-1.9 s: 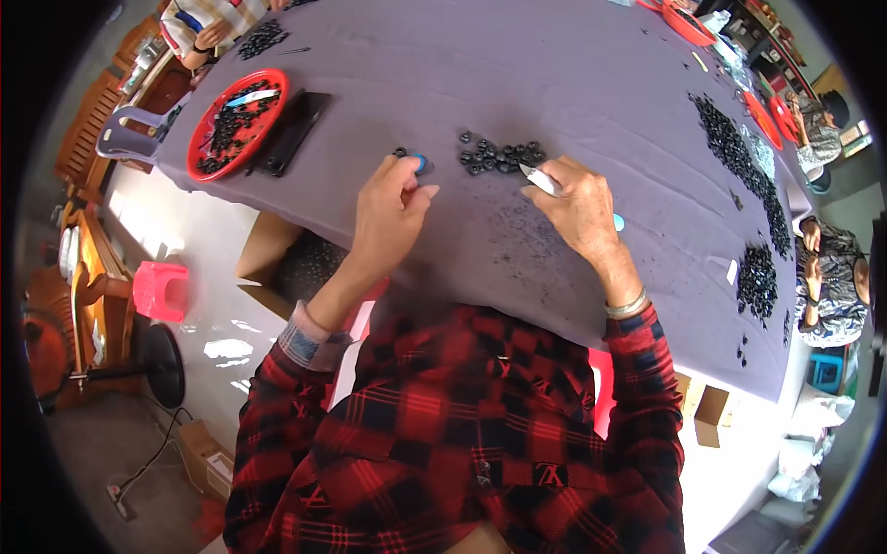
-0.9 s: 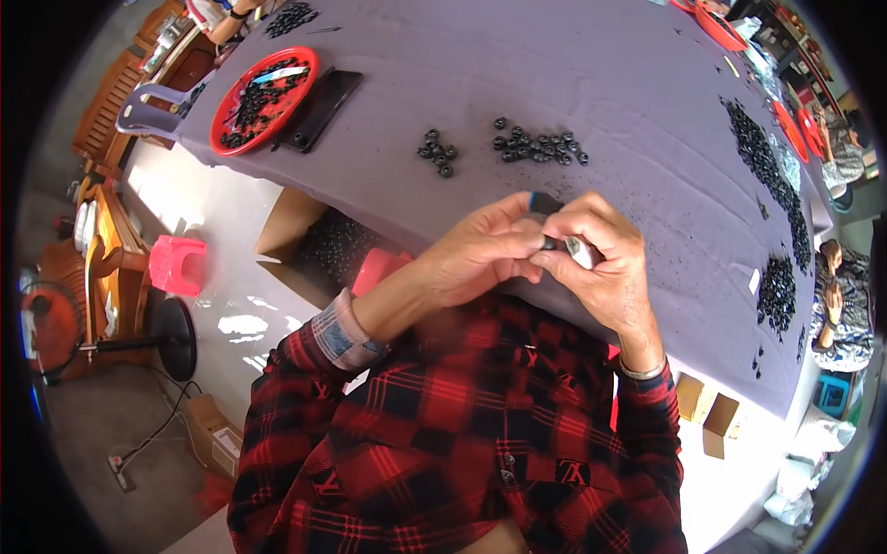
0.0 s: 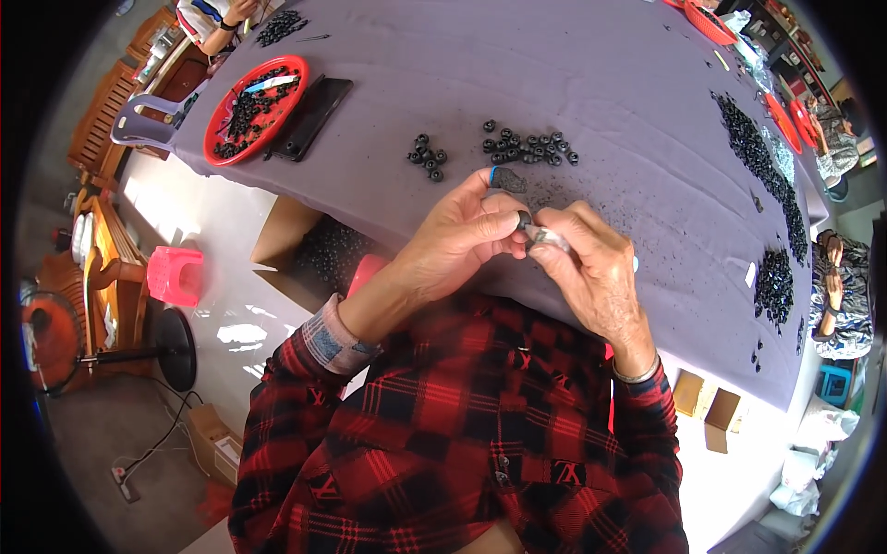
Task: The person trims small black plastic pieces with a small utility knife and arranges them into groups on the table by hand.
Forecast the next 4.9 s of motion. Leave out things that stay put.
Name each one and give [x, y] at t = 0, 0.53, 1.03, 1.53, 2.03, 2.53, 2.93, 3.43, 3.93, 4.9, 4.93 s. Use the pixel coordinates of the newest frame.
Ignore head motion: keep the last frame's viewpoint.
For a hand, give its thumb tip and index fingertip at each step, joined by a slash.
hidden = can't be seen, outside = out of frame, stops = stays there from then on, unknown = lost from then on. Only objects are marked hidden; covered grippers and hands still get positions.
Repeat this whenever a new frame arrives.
small white and blue utility knife: [557, 241] [548, 236] [562, 253] [571, 171] [557, 166] [567, 230] [561, 236] [567, 223] [551, 241] [560, 242] [557, 251]
small round black plastic piece: [524, 219] [524, 219] [536, 246] hidden hidden hidden hidden hidden hidden hidden hidden
small round black plastic piece: hidden hidden hidden hidden [523, 169] [529, 231] [527, 236] [523, 236] [513, 218] [520, 239] [523, 241]
left hand: [519, 216]/[521, 186] [520, 224]/[528, 196] [525, 240]/[528, 210] [466, 211]/[458, 199] [466, 180]/[453, 151] [520, 213]/[536, 180] [519, 227]/[533, 187] [519, 230]/[527, 193] [505, 213]/[513, 177] [513, 234]/[519, 192] [516, 234]/[522, 192]
right hand: [539, 246]/[544, 222] [537, 236]/[537, 220] [527, 259]/[537, 234] [553, 177]/[561, 171] [531, 178]/[535, 168] [516, 250]/[523, 224] [516, 244]/[523, 229] [526, 230]/[517, 229] [520, 248]/[533, 220] [529, 248]/[538, 218] [522, 255]/[531, 228]

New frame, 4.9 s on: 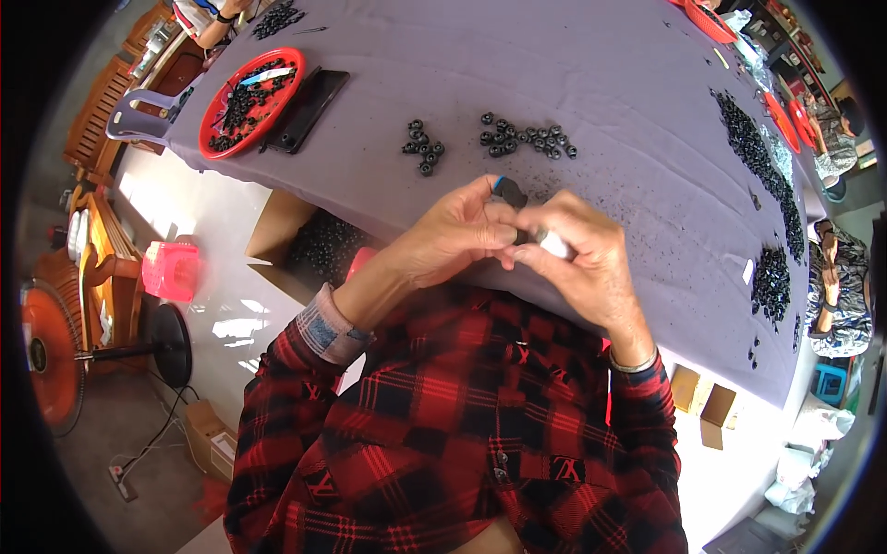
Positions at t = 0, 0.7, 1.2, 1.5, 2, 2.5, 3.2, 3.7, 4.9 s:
small white and blue utility knife: [554, 245] [573, 155] [552, 218] [560, 233] [566, 224] [567, 222] [541, 224] [553, 261] [570, 220]
small round black plastic piece: [520, 235] [450, 191] [399, 162] stops
small round black plastic piece: hidden hidden [524, 208] [525, 224] [519, 231] [511, 221] [515, 227] [525, 254] hidden
left hand: [512, 228]/[518, 185] [417, 167]/[408, 152] [511, 204]/[511, 179] [516, 214]/[519, 191] [518, 224]/[520, 197] [511, 214]/[518, 189] [511, 231]/[523, 196] [519, 249]/[526, 218] [513, 194]/[522, 174]
right hand: [518, 249]/[528, 222] [559, 158]/[564, 144] [530, 215]/[538, 197] [520, 236]/[528, 218] [521, 230]/[522, 229] [541, 225]/[548, 208] [536, 224]/[545, 205] [513, 264]/[521, 250] [527, 222]/[533, 199]

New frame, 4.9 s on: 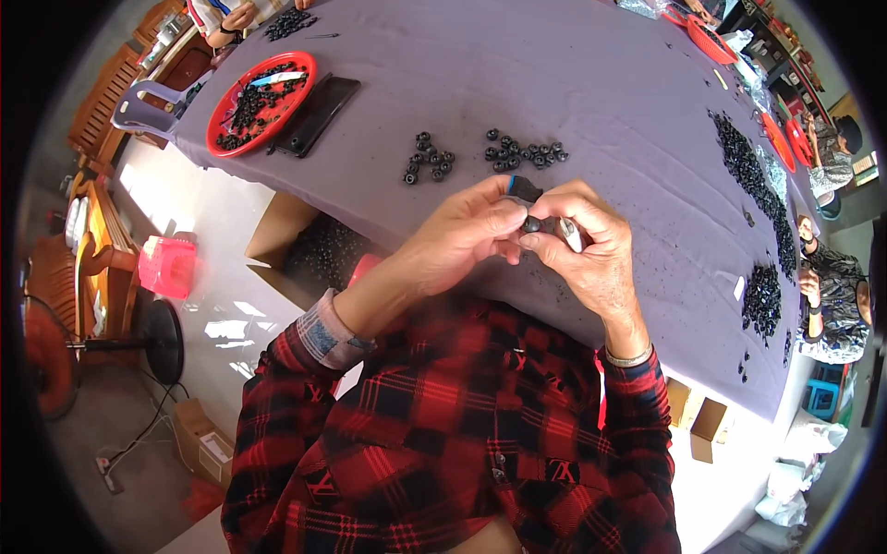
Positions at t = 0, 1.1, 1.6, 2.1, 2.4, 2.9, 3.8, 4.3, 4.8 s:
small white and blue utility knife: [571, 235] [565, 227] [548, 249] [573, 221] [573, 245] [561, 256] [543, 251] [557, 242] [575, 204]
small round black plastic piece: [531, 223] [519, 231] [517, 228] [526, 245] [525, 241] [521, 260] [517, 227] [519, 234] [493, 254]
left hand: [518, 209]/[527, 190] [515, 225]/[522, 195] [505, 220]/[514, 188] [523, 237]/[532, 208] [522, 234]/[522, 209] [521, 251]/[524, 234] [508, 220]/[508, 204] [514, 225]/[512, 212] [487, 241]/[489, 215]
right hand: [530, 236]/[537, 214] [545, 235]/[545, 214] [521, 256]/[533, 232] [561, 226]/[561, 215] [539, 251]/[546, 225] [522, 255]/[521, 257] [521, 252]/[526, 231] [532, 245]/[543, 225] [553, 203]/[564, 206]

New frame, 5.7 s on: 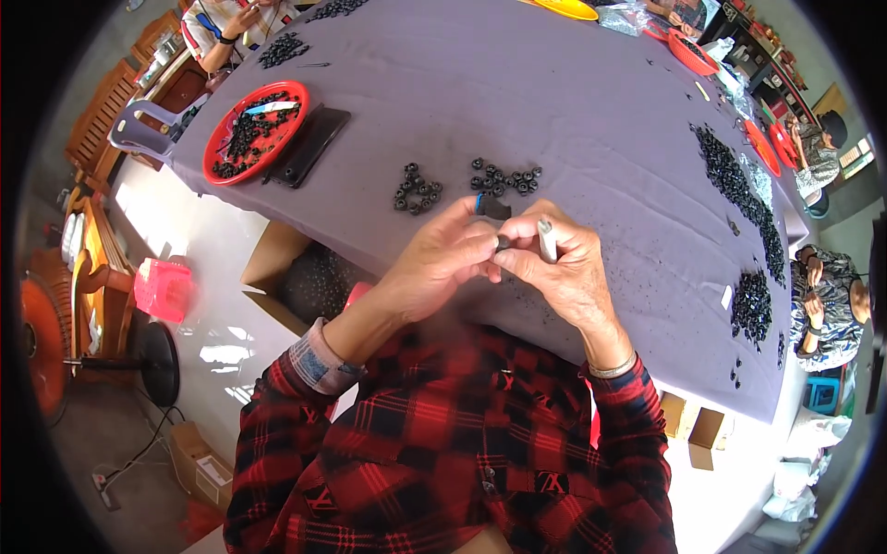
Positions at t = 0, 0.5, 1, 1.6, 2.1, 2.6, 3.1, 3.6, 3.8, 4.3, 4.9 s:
small white and blue utility knife: [547, 241] [540, 274] [539, 270] [556, 243] [531, 274] [543, 235] [522, 247] [508, 190] [507, 191] [540, 223] [542, 265]
small round black plastic piece: [502, 242] [504, 265] [506, 269] [505, 261] [497, 255] [497, 261] [482, 275] hidden hidden hidden hidden
small round black plastic piece: hidden hidden hidden hidden hidden hidden hidden hidden hidden [494, 228] [503, 256]
left hand: [491, 236]/[503, 211] [498, 258]/[506, 232] [497, 262]/[505, 237] [500, 253]/[507, 232] [488, 244]/[494, 228] [496, 260]/[497, 239] [479, 262]/[482, 246] [433, 196]/[419, 182] [435, 200]/[419, 179] [484, 229]/[493, 193] [493, 252]/[504, 213]
right hand: [498, 256]/[503, 244] [497, 276]/[505, 262] [493, 276]/[503, 267] [520, 245]/[517, 240] [502, 280]/[512, 258] [541, 243]/[540, 240] [496, 247]/[510, 253] [491, 193]/[491, 183] [491, 196]/[492, 188] [495, 236]/[496, 223] [499, 264]/[505, 250]

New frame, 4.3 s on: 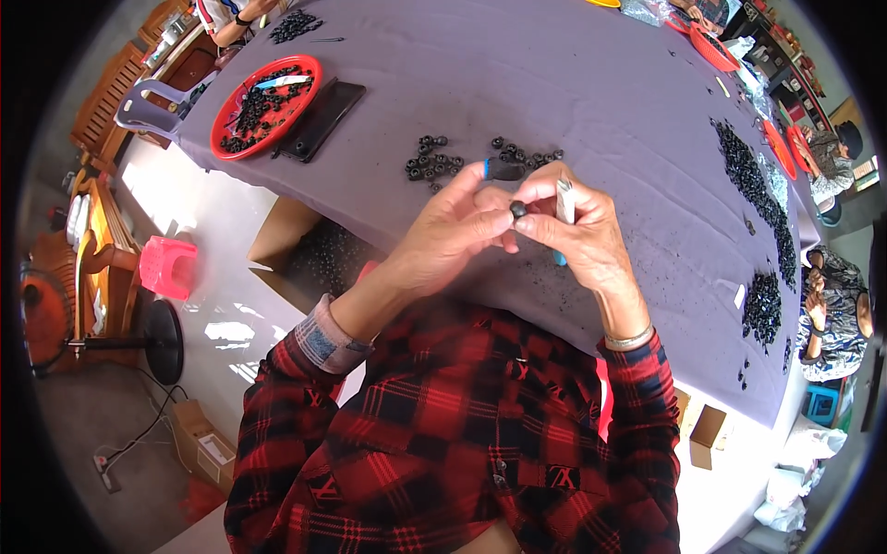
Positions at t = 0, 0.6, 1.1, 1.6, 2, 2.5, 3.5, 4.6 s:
small white and blue utility knife: [565, 206] [565, 251] [575, 226] [550, 248] [550, 248] [549, 251] [547, 252] [547, 230]
small round black plastic piece: [517, 209] [525, 239] [521, 236] [517, 225] [517, 224] [517, 228] [516, 253] hidden
small round black plastic piece: hidden [494, 163] [494, 163] [494, 163] [494, 163] [494, 163] [494, 163] [516, 226]
left hand: [506, 210]/[517, 172] [516, 234]/[527, 194] [514, 230]/[521, 208] [505, 218]/[514, 198] [503, 216]/[513, 198] [507, 216]/[515, 210] [511, 236]/[512, 222] [507, 220]/[509, 200]
right hand: [518, 218]/[520, 204] [520, 247]/[527, 233] [535, 226]/[534, 219] [514, 256]/[530, 233] [519, 248]/[531, 225] [520, 254]/[529, 224] [515, 255]/[522, 247] [519, 234]/[519, 213]

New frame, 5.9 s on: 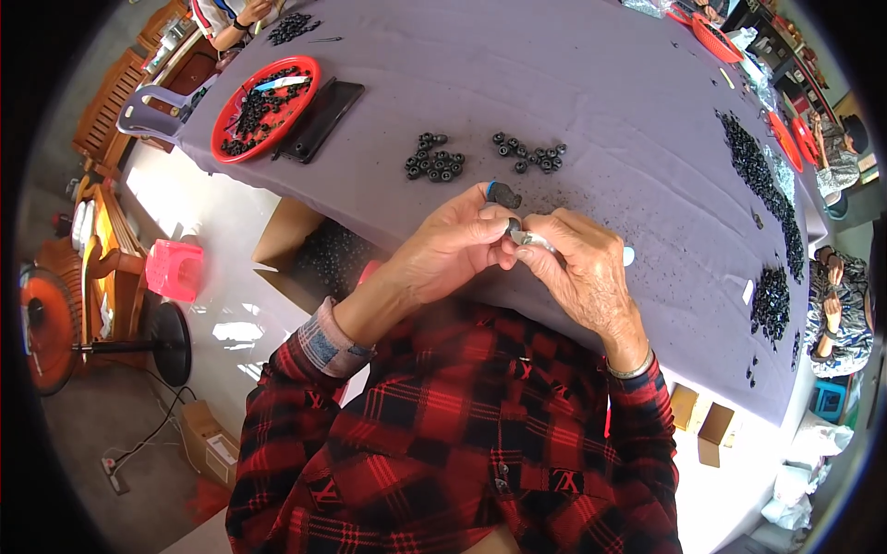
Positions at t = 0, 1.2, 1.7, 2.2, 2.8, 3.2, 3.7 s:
small white and blue utility knife: [546, 244] [581, 239] [592, 237] [605, 244] [586, 165] [526, 136] [521, 143]
small round black plastic piece: [513, 226] [538, 263] hidden hidden hidden hidden hidden
left hand: [504, 219]/[514, 198] [533, 248]/[540, 226] [447, 168]/[433, 152] [420, 152]/[391, 126] [305, 490]/[402, 150] [787, 263]/[720, 91] [362, 83]/[434, 29]
right hand: [518, 250]/[527, 232] [547, 234]/[555, 239] [574, 237]/[595, 241] [589, 238]/[608, 247] [574, 168]/[584, 165] [506, 147]/[515, 133] [507, 145]/[505, 142]

